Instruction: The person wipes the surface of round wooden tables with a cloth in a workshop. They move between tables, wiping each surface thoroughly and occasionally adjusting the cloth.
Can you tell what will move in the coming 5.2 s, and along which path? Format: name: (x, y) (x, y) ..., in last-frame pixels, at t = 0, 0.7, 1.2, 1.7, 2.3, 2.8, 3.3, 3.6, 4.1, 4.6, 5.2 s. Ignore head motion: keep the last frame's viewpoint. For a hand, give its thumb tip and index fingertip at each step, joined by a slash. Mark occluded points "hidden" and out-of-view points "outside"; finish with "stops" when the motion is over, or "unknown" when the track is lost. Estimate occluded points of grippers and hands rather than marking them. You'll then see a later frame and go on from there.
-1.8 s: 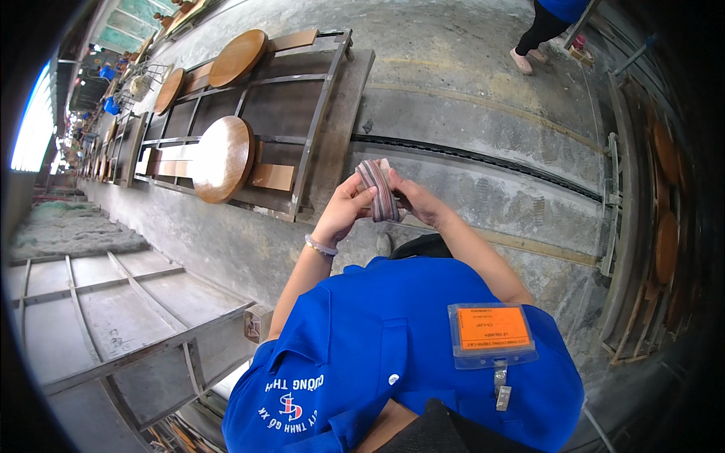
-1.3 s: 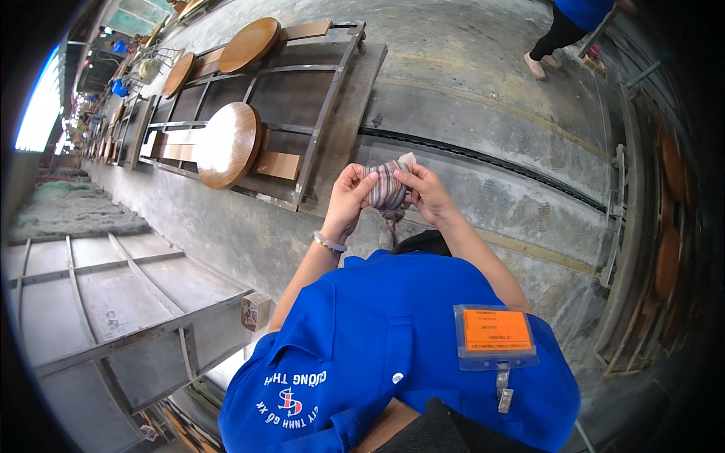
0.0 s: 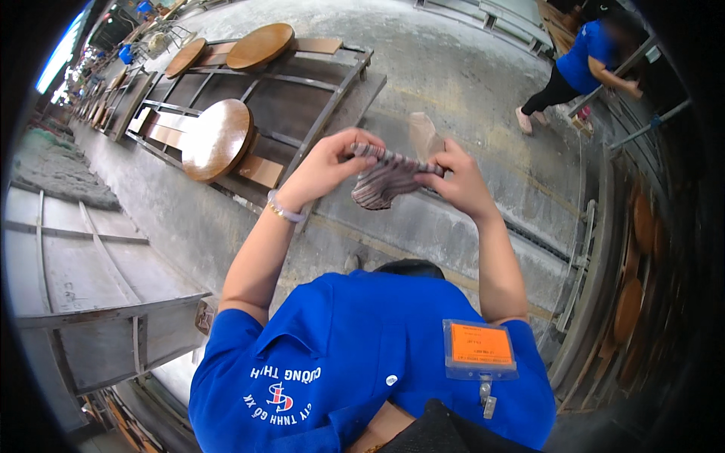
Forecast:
striped cloth: (387, 177) (393, 171) (419, 158) (449, 163) (484, 191) (476, 217) (482, 219) (487, 234) (493, 244) (486, 245) (485, 234)
beige sandpaper sheet: (425, 135) (396, 97) (413, 65) (452, 66) (544, 103) (542, 153) (557, 203) (530, 224) (534, 240) (531, 249) (521, 260)
left hand: (370, 165)/(371, 157) (393, 146)/(388, 136) (395, 161)/(387, 138) (430, 159)/(431, 148) (456, 209)/(467, 191) (468, 189)/(480, 201) (481, 180)/(495, 195) (491, 203)/(495, 198) (489, 213)/(495, 206) (469, 224)/(481, 221) (489, 225)/(483, 217)
right hand: (419, 181)/(426, 170) (395, 137)/(405, 130) (408, 106)/(419, 98) (453, 116)/(457, 108) (518, 131)/(533, 131) (514, 188)/(526, 185) (539, 213)/(538, 210) (504, 221)/(508, 221) (506, 235)/(513, 235) (506, 243)/(508, 242) (501, 246)/(499, 248)

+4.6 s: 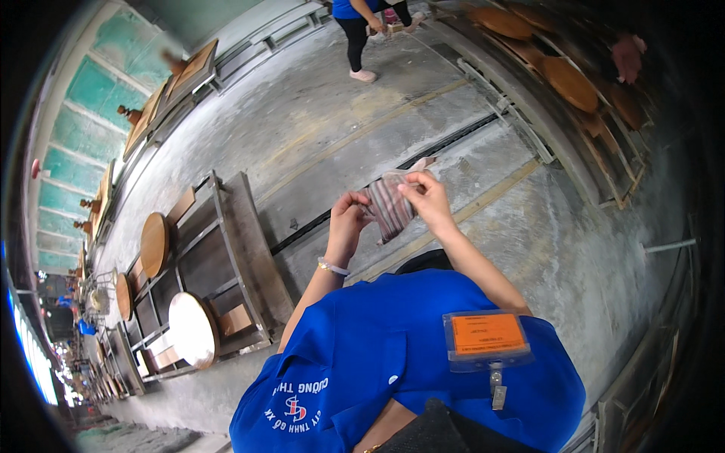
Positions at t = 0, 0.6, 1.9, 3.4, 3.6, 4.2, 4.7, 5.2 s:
striped cloth: (389, 206) (378, 200) (384, 216) (322, 246) (316, 249) (327, 259) (323, 250) (328, 247)
beige sandpaper sheet: (420, 165) (429, 178) (404, 182) (330, 201) (324, 207) (314, 210) (315, 198) (317, 194)
left hand: (361, 209)/(366, 198) (370, 194)/(361, 195) (371, 207)/(376, 203) (305, 258)/(295, 240) (298, 264)/(285, 247) (309, 271)/(294, 253) (301, 260)/(291, 251) (318, 257)/(298, 245)
right hand: (397, 187)/(401, 184) (400, 192)/(404, 193) (388, 200)/(389, 198) (333, 225)/(327, 215) (330, 232)/(322, 221) (319, 233)/(311, 224) (324, 227)/(311, 215) (326, 225)/(313, 213)

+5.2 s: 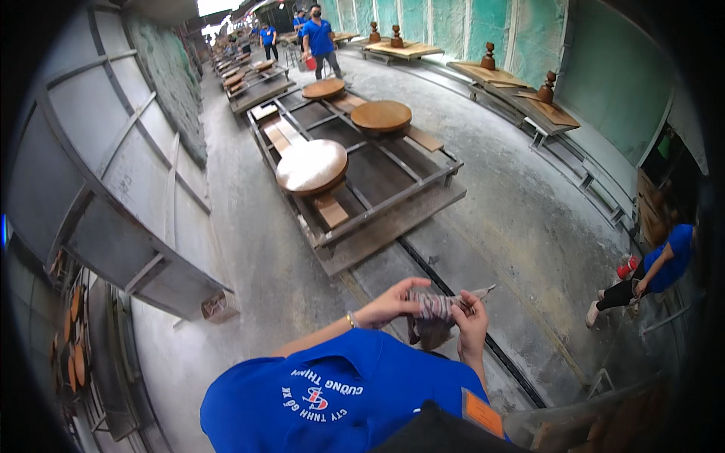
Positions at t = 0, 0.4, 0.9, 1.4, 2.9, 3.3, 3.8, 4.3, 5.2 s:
striped cloth: (432, 314) (424, 310) (444, 297) (432, 324) (438, 298) (446, 353) (458, 356) (423, 355) (440, 441)
beige sandpaper sheet: (480, 293) (476, 287) (500, 273) (498, 279) (464, 263) (372, 367) (492, 314) (502, 364) outside
left hand: (422, 308)/(430, 284) (421, 313)/(432, 278) (420, 282)/(427, 270) (445, 294)/(446, 290) (428, 291)/(454, 316) (453, 324)/(473, 341) (457, 312)/(490, 341) (433, 318)/(444, 349) (435, 392)/(425, 418)
right hand: (452, 309)/(461, 293) (449, 306)/(458, 287) (471, 289)/(479, 271) (457, 304)/(473, 282) (460, 306)/(465, 304) (387, 384)/(395, 383) (491, 336)/(497, 342) (477, 357)/(479, 366) (430, 433)/(441, 441)

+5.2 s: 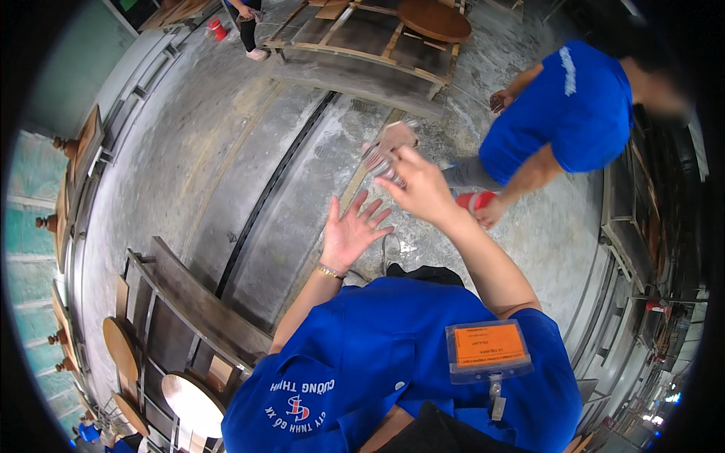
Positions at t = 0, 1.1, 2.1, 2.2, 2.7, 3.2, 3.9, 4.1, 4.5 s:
striped cloth: (385, 165) (356, 210) (396, 176) (405, 169) (440, 122) (409, 119) (455, 50) (450, 57) (422, 74)
beige sandpaper sheet: (398, 137) (361, 152) (422, 164) (429, 161) (484, 145) (484, 95) (457, 40) (447, 37) (433, 35)
left hand: (335, 197)/(371, 193) (349, 210)/(362, 186) (386, 164)/(395, 158) (397, 156)/(404, 151) (429, 107)/(438, 108) (404, 105)/(403, 105) (451, 38)/(454, 42) (442, 47)/(444, 50) (407, 69)/(405, 68)
right hand: (379, 182)/(385, 164) (355, 199)/(364, 170) (416, 168)/(411, 180) (418, 171)/(419, 182) (478, 147)/(483, 153) (496, 89)/(485, 91) (459, 33)/(448, 39) (446, 29)/(440, 35) (428, 41)/(426, 32)

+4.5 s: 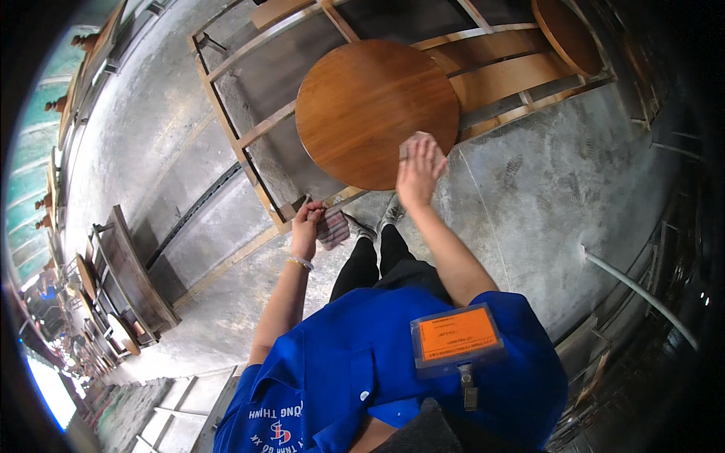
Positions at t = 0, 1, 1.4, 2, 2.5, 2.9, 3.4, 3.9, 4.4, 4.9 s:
striped cloth: (333, 229) (344, 212) (346, 204) (348, 214) (346, 209) (346, 206) (349, 207) (350, 207) (348, 207) (343, 207)
beige sandpaper sheet: (423, 153) (363, 173) (382, 151) (339, 158) (333, 147) (388, 97) (391, 69) (371, 59) (366, 73) (434, 83)
left hand: (319, 210)/(321, 204) (334, 189)/(337, 179) (323, 178)/(334, 177) (328, 181)/(337, 177) (324, 178)/(334, 176) (332, 180)/(336, 179) (335, 181)/(337, 180) (336, 181)/(339, 180) (332, 182)/(334, 181) (323, 180)/(332, 179)
right hand: (403, 162)/(414, 141) (349, 198)/(334, 178) (363, 169)/(359, 146) (325, 183)/(312, 163) (320, 172)/(306, 154) (364, 109)/(371, 83) (369, 73)/(378, 53) (347, 67)/(351, 48) (344, 83)/(348, 63) (409, 83)/(421, 66)

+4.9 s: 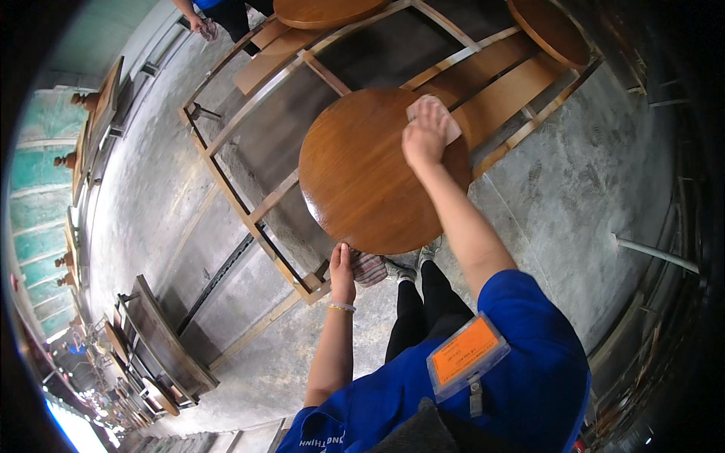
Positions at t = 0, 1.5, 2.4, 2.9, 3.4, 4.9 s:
striped cloth: (367, 268) (359, 268) (366, 270) (369, 270) (370, 270) (383, 261)
beige sandpaper sheet: (435, 120) (462, 185) (421, 139) (353, 115) (400, 85) (310, 124)
left hand: (342, 245)/(351, 241) (329, 242)/(344, 240) (339, 248)/(349, 242) (352, 248)/(354, 248) (353, 245)/(355, 246) (364, 239)/(361, 234)
right hand: (409, 126)/(418, 104) (442, 199)/(449, 176) (401, 153)/(402, 129) (343, 133)/(334, 121) (405, 85)/(408, 91) (310, 120)/(324, 115)

